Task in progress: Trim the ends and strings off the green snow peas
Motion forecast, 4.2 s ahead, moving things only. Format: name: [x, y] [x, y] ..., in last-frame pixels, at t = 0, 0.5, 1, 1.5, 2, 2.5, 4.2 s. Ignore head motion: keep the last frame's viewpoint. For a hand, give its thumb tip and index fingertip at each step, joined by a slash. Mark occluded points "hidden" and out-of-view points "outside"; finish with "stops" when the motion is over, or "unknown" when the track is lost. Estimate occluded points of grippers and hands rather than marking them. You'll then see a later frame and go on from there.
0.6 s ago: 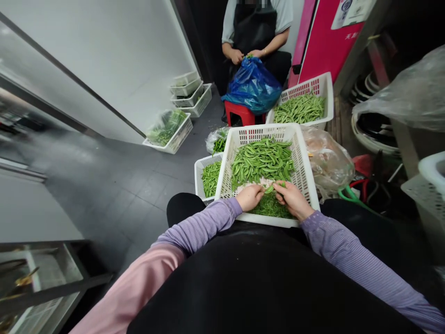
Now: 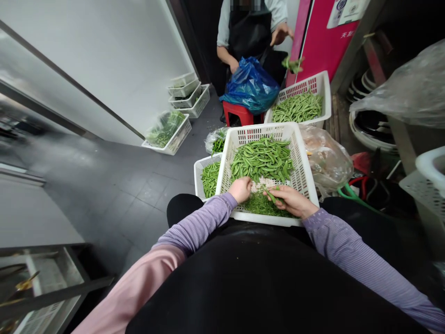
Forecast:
handful of green snow peas: [273, 195] [267, 198] [307, 173] [270, 188] [270, 196] hidden [286, 183]
left hand: [251, 184]/[252, 188] [262, 205]/[261, 206] [244, 191]/[247, 189] [262, 193]/[258, 191] [262, 194]/[266, 194] [253, 197]/[252, 188] [245, 186]/[242, 187]
right hand: [267, 193]/[268, 195] [263, 205]/[268, 209] [302, 164]/[302, 165] [261, 188]/[263, 188] [266, 200]/[264, 197] unknown

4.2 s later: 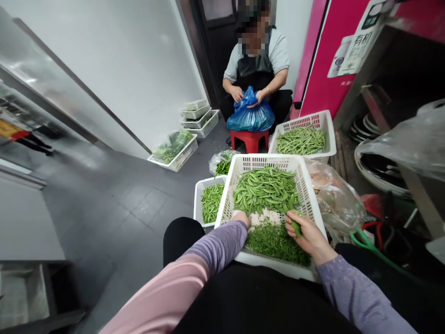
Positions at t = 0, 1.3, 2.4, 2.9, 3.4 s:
handful of green snow peas: [296, 227] [289, 243] [280, 250] [295, 229] [274, 236]
left hand: [249, 218]/[245, 218] [275, 237]/[274, 237] [270, 244]/[269, 246] [258, 232]/[256, 232] [270, 219]/[275, 224]
right hand: [287, 214]/[292, 218] [276, 233]/[278, 228] [275, 243]/[274, 238] [280, 232]/[284, 230] [262, 241]/[266, 239]

